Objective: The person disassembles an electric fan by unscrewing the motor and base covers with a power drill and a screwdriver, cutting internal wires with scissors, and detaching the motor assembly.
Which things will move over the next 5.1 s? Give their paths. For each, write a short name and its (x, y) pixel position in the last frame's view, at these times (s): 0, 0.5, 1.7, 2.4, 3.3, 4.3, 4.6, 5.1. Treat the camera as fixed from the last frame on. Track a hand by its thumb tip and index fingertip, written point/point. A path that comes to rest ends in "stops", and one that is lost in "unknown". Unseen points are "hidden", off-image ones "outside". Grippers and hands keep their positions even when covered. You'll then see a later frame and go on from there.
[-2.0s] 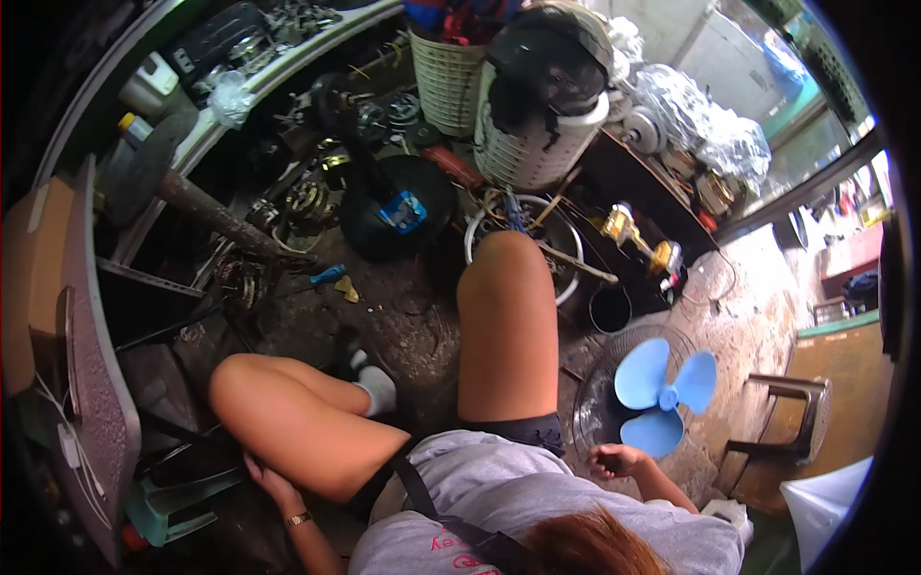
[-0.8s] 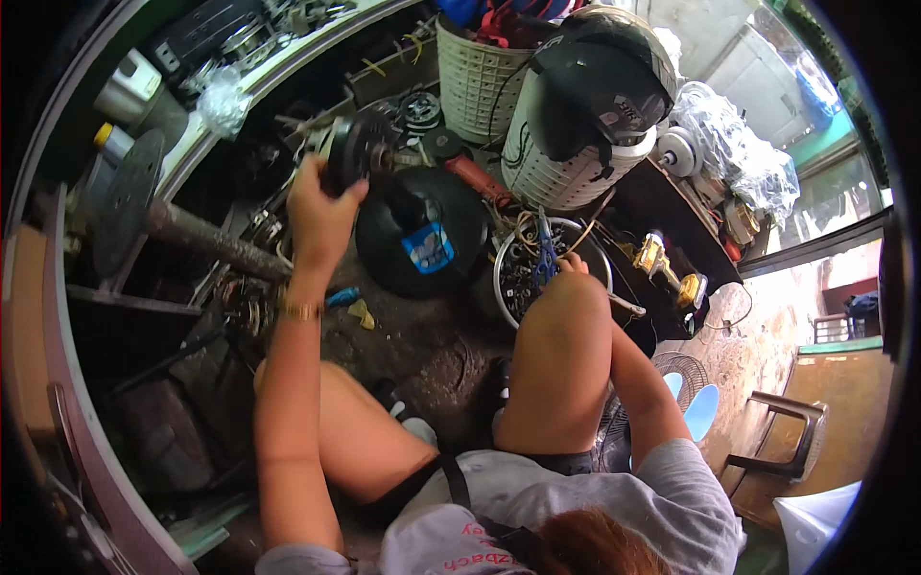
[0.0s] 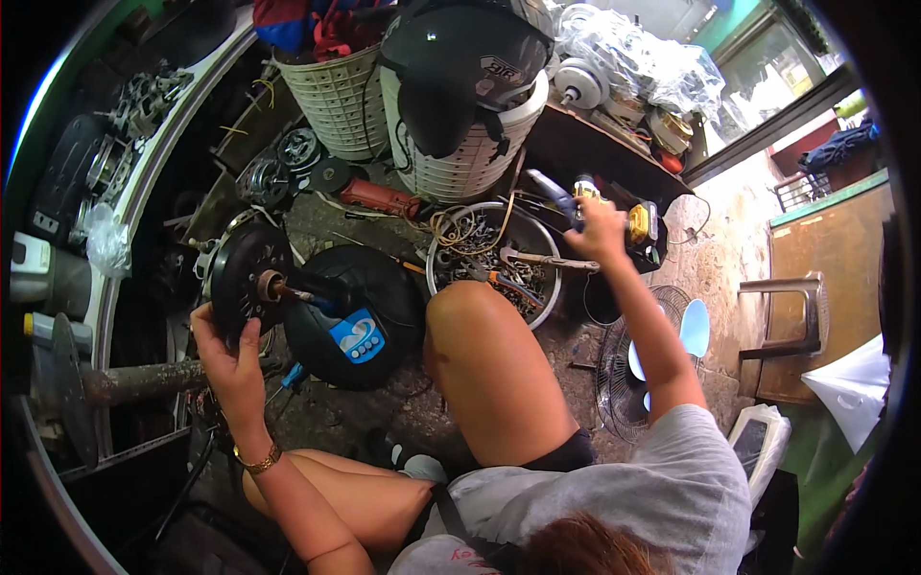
blue-handled scissors: (555, 196) (593, 194) stops
yellow and black cordless drill: (622, 216) (622, 216) (622, 216) (622, 216) (622, 216) (609, 209) (605, 210) (646, 175)
left hand: (251, 318)/(228, 305) (244, 306)/(217, 286) (245, 340)/(199, 300) (238, 316)/(182, 295) (488, 439)/(487, 419) (442, 422)/(441, 409) (299, 389)/(290, 376) (272, 313)/(216, 266)
right hand: (571, 233)/(578, 205) (529, 267)/(518, 244) (563, 470)/(564, 464) (568, 452)/(559, 442) (587, 310)/(585, 307) (598, 216)/(595, 188) (594, 215)/(592, 178) (615, 199)/(622, 175)

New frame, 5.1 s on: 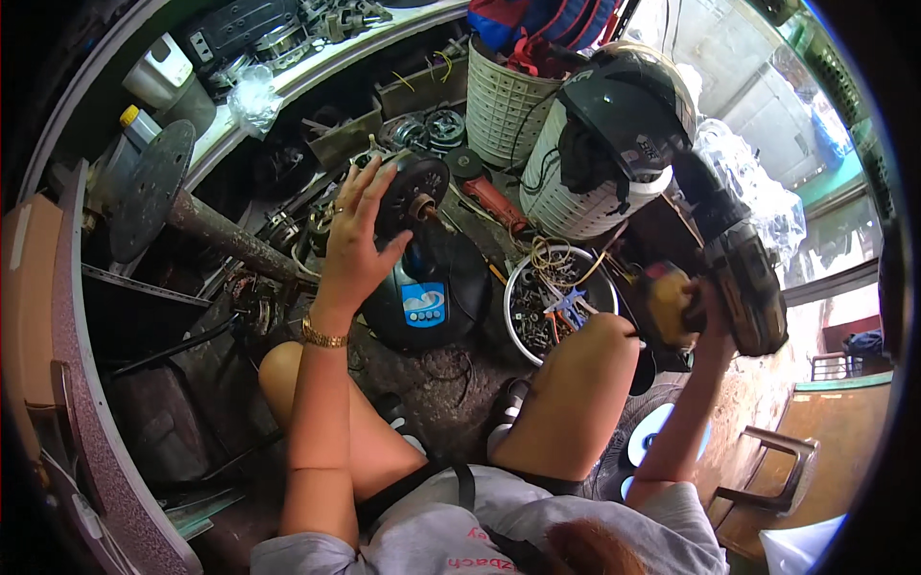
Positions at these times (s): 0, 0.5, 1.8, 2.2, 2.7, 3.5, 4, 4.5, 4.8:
yellow and black cordless drill: (719, 273) (505, 304) (496, 308) (508, 296) (507, 287) (565, 293) (717, 305) (663, 296) (651, 288)
left hand: (405, 232)/(395, 167) (408, 226)/(402, 169) (405, 221)/(391, 160) (400, 191)/(406, 152) (399, 189)/(413, 150) (416, 173)/(417, 148) (392, 175)/(390, 144) (343, 314)/(334, 316) (324, 309)/(329, 313)
right hand: (690, 284)/(702, 270) (486, 329)/(488, 315) (476, 337)/(477, 307) (483, 322)/(487, 289) (482, 314)/(484, 282) (533, 309)/(525, 281) (698, 316)/(715, 290) (661, 310)/(663, 269) (665, 302)/(667, 274)

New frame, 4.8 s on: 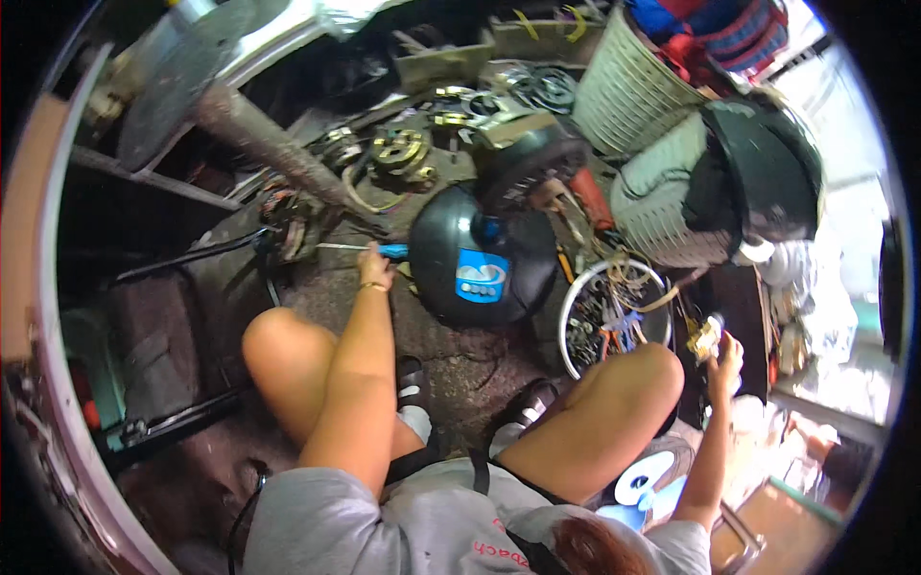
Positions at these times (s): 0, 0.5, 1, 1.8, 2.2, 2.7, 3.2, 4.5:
black electric fan with base and exposed motor: (492, 223) (492, 223) (492, 223) (444, 277) (434, 292) (434, 290) (461, 237) (510, 199)
yellow and black cordless drill: (711, 348) (719, 366) stops
short blue-handled screwdriver: (377, 249) (392, 254) (573, 257) (553, 194) (576, 187) stops
left hand: (379, 241)/(382, 246) (380, 245)/(384, 241) (548, 264)/(539, 247) (457, 273)/(445, 249) (438, 285)/(425, 268) (424, 268)/(399, 257) (473, 212)/(455, 189) (408, 241)/(401, 216)
right hand: (714, 363)/(728, 338) (657, 343)/(659, 336) (568, 293)/(565, 276) (560, 222)/(564, 202) (634, 199)/(641, 178) (647, 378)/(649, 373) (634, 273)/(631, 262) (673, 362)/(676, 356)

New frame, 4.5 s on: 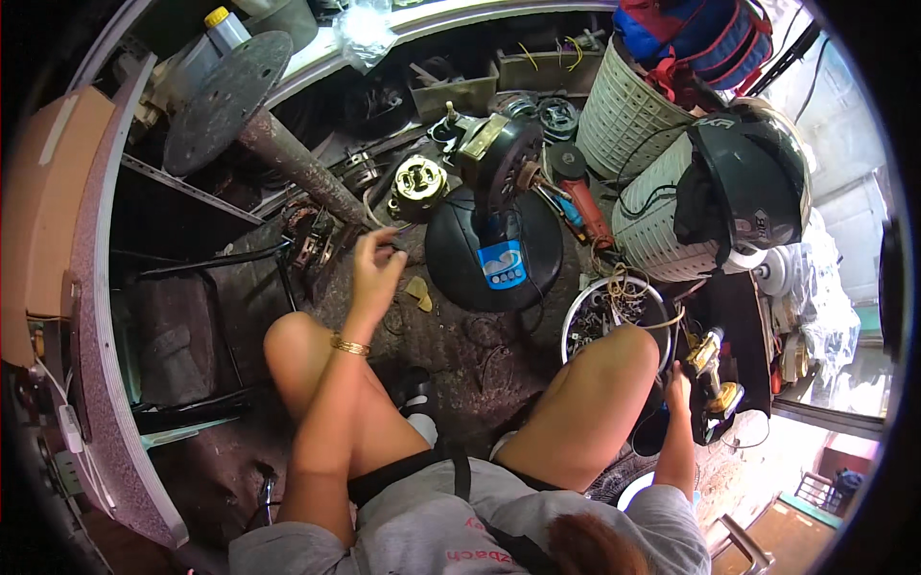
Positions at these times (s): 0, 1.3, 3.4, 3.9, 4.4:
black electric fan with base and exposed motor: (494, 216) (502, 247) (497, 282) stops
left hand: (400, 259)/(392, 235) (516, 219)/(502, 145) unknown
right hand: (666, 367)/(670, 361) (675, 486)/(689, 448) unknown

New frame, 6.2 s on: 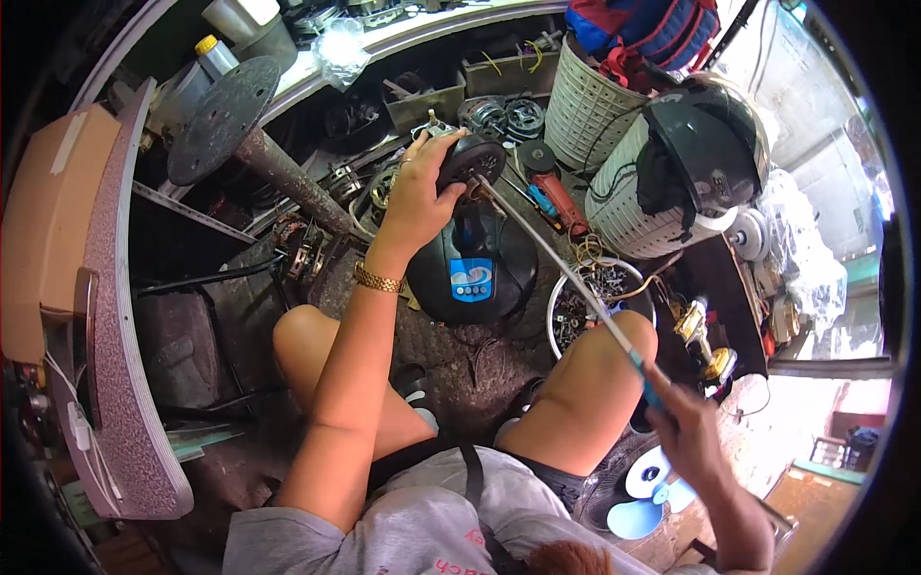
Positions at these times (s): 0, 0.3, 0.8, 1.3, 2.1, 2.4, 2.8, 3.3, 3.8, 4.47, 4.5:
long blue-handled screwdriver: (590, 298) (592, 323) (587, 289) (593, 287) (578, 313) (579, 306) (603, 302) (604, 299) (558, 350) (551, 349) (545, 358)
left hand: (465, 190)/(464, 136) (464, 184)/(464, 136) (450, 168)/(451, 122) (451, 97)/(447, 105) (471, 123)/(458, 137) (466, 122)/(455, 134) (470, 122)/(459, 128) (479, 129)/(464, 130) (467, 118)/(456, 115) (462, 123)/(450, 119) (463, 124)/(451, 121)
right hand: (650, 415)/(650, 370) (676, 436)/(655, 386) (649, 407)/(648, 378) (687, 397)/(659, 358) (676, 420)/(655, 399) (678, 410)/(664, 379) (702, 413)/(698, 365) (714, 400)/(676, 372) (618, 460)/(612, 423) (609, 451)/(601, 415) (604, 452)/(595, 418)

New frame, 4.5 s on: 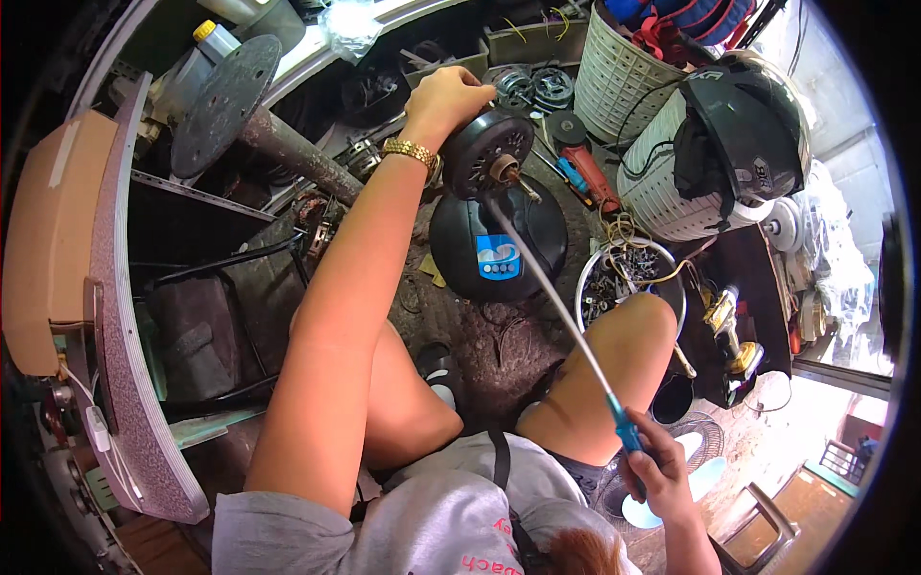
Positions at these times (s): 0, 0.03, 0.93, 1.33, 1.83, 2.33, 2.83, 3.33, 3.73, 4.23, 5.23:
long blue-handled screwdriver: (580, 342) (573, 351) (585, 330) (582, 329) (569, 331) (590, 340) (566, 341) (590, 350) (573, 346) (580, 326) (684, 358)
left hand: (487, 95)/(474, 91) (488, 96)/(475, 92) (490, 96)/(478, 90) (490, 95)/(476, 90) (486, 90)/(473, 83) (496, 99)/(484, 89) (499, 99)/(484, 89) (492, 99)/(481, 89) (495, 95)/(480, 85) (490, 82)/(466, 71) (394, 140)/(413, 144)
right hand: (631, 454)/(626, 415) (626, 455)/(620, 417) (639, 451)/(635, 414) (627, 461)/(629, 423) (613, 471)/(612, 424) (666, 447)/(634, 413) (611, 451)/(604, 408) (659, 478)/(643, 421) (643, 463)/(621, 428) (625, 446)/(633, 404) (684, 385)/(694, 364)

